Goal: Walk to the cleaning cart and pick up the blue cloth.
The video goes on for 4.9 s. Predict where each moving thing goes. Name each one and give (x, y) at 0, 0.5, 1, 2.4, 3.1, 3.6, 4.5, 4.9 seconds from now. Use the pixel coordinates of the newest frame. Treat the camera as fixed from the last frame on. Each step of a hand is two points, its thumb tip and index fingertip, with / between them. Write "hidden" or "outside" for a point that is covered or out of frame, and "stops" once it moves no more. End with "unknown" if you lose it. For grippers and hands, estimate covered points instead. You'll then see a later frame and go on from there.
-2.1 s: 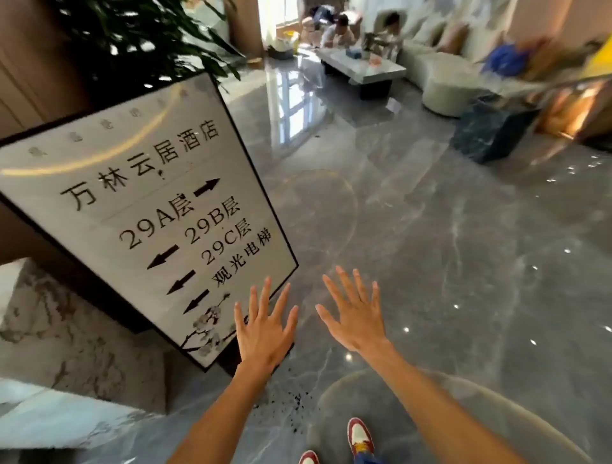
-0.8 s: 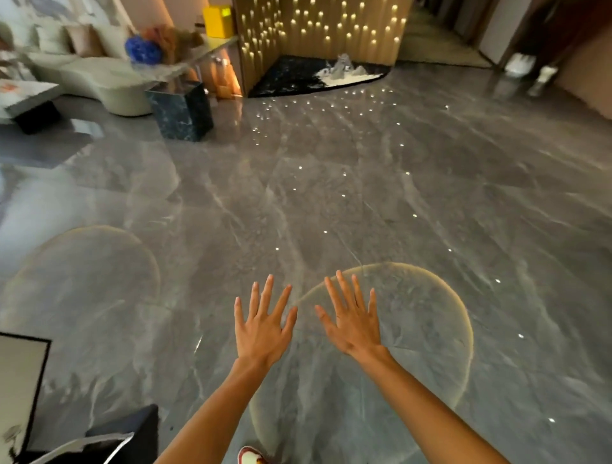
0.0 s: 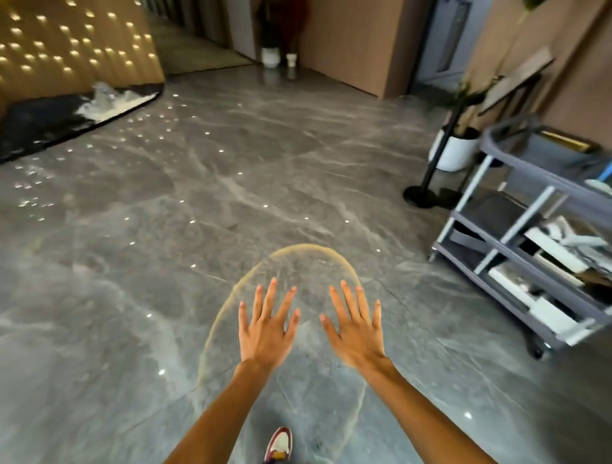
left hand: (295, 313)/(290, 289) (349, 276)/(351, 254) (397, 263)/(404, 245) (576, 232)/(580, 220) outside outside outside outside
right hand: (325, 317)/(337, 286) (373, 286)/(394, 265) (421, 278)/(446, 264) (603, 251)/outside outside outside outside outside

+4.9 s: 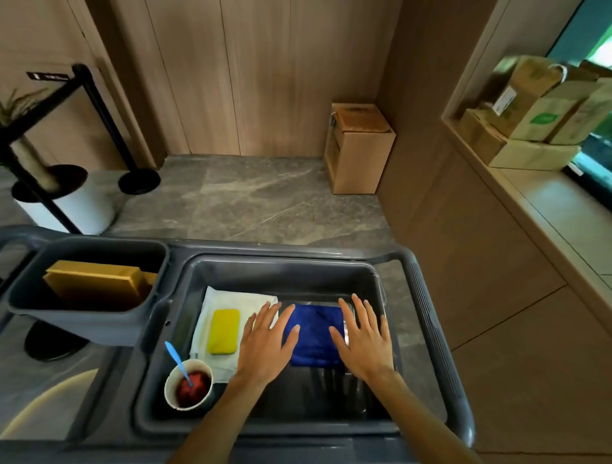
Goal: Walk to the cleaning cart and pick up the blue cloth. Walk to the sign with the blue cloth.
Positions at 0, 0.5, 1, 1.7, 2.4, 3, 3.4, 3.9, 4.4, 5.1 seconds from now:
blue cloth: (315, 335) (315, 335) (315, 335) (315, 335) (315, 328) (321, 306) (325, 273) (327, 207) (319, 152) (242, 164)
left hand: (296, 328)/(290, 307) (296, 325)/(294, 317) (303, 327)/(304, 317) (294, 332)/(290, 314) (293, 322)/(291, 316) (291, 307)/(291, 298) (289, 265)/(292, 262) (289, 194)/(291, 190) (272, 139)/(274, 135) (190, 163)/(195, 157)
right hand: (333, 327)/(345, 298) (332, 328)/(336, 318) (318, 332)/(319, 322) (339, 343)/(337, 324) (340, 330)/(338, 322) (349, 311)/(349, 299) (361, 272)/(356, 264) (364, 199)/(361, 195) (362, 138)/(357, 138) (279, 138)/(273, 143)

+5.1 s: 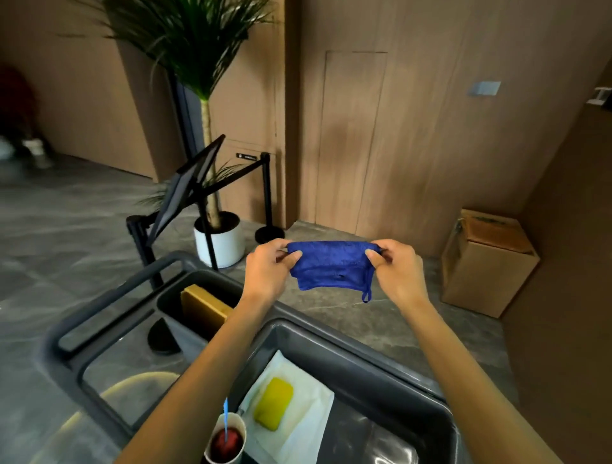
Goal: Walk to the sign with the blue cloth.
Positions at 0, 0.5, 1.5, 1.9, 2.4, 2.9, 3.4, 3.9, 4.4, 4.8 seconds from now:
blue cloth: (332, 265) (230, 309) outside outside hidden hidden hidden hidden hidden hidden
left hand: (295, 253)/(300, 250) (179, 309)/(183, 303) outside unknown
right hand: (372, 251)/(366, 253) (271, 288)/(263, 285) outside outside unknown

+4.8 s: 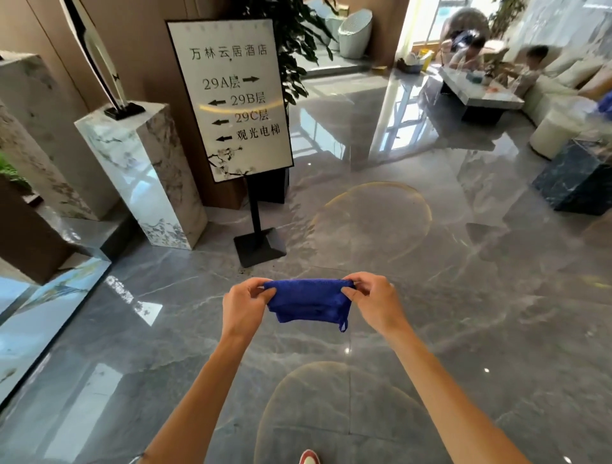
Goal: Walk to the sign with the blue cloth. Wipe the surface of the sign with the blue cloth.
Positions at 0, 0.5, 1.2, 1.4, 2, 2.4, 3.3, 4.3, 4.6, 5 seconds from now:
blue cloth: (309, 300) (300, 243) (266, 169) (264, 162) (264, 130) (266, 120) (251, 105) (284, 53) (273, 55) (262, 52)
left hand: (271, 289)/(277, 283) (268, 238)/(271, 233) (242, 168)/(243, 163) (241, 160)/(243, 154) (244, 132)/(244, 129) (246, 120)/(248, 117) (242, 105)/(242, 95) (192, 72)/(181, 60) (192, 74)/(181, 65) (190, 77)/(180, 71)
right hand: (347, 290)/(342, 284) (329, 233)/(324, 229) (290, 162)/(286, 157) (287, 154)/(283, 149) (280, 120)/(277, 115) (280, 111)/(276, 104) (253, 93)/(246, 97) (284, 46)/(279, 59) (264, 54)/(267, 71) (259, 61)/(263, 43)

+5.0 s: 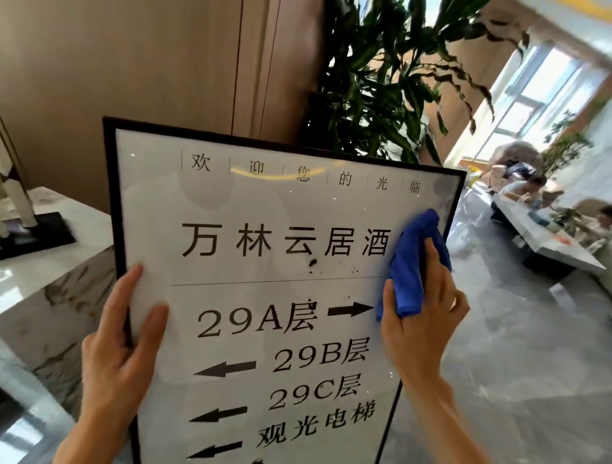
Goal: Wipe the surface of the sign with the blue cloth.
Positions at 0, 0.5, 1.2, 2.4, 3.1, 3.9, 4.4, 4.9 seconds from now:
blue cloth: (415, 263) (402, 261) (292, 309) (223, 390) (391, 319) outside (370, 363) (264, 437)
left hand: (152, 310)/(131, 268) (153, 311)/(133, 269) (159, 308)/(137, 268) (155, 311)/(133, 272) (150, 342)/(136, 307) (151, 381)/(147, 352) (156, 403)/(156, 368) (149, 417)/(147, 388)
right hand: (393, 278)/(427, 243) (382, 259)/(419, 229) (272, 334)/(272, 290) (210, 428)/(181, 382) (374, 329)/(383, 292) outside/(174, 451) (361, 366)/(372, 335) (267, 433)/(276, 397)

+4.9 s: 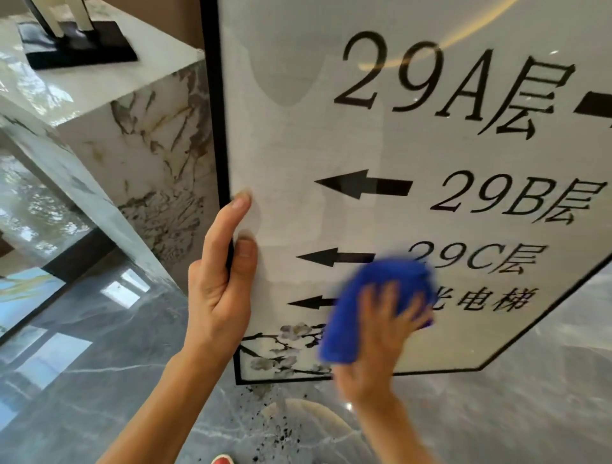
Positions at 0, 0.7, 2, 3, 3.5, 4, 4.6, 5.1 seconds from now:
blue cloth: (376, 304) (493, 297) (431, 335) (244, 369) (414, 341) outside outside outside
left hand: (246, 238)/(244, 194) (244, 234)/(242, 191) (243, 236)/(240, 196) (238, 238)/(235, 194) (252, 240)/(250, 192) outside outside outside
right hand: (380, 301)/(395, 263) (476, 305)/(487, 270) (418, 344)/(416, 319) (227, 392)/(226, 344) unknown

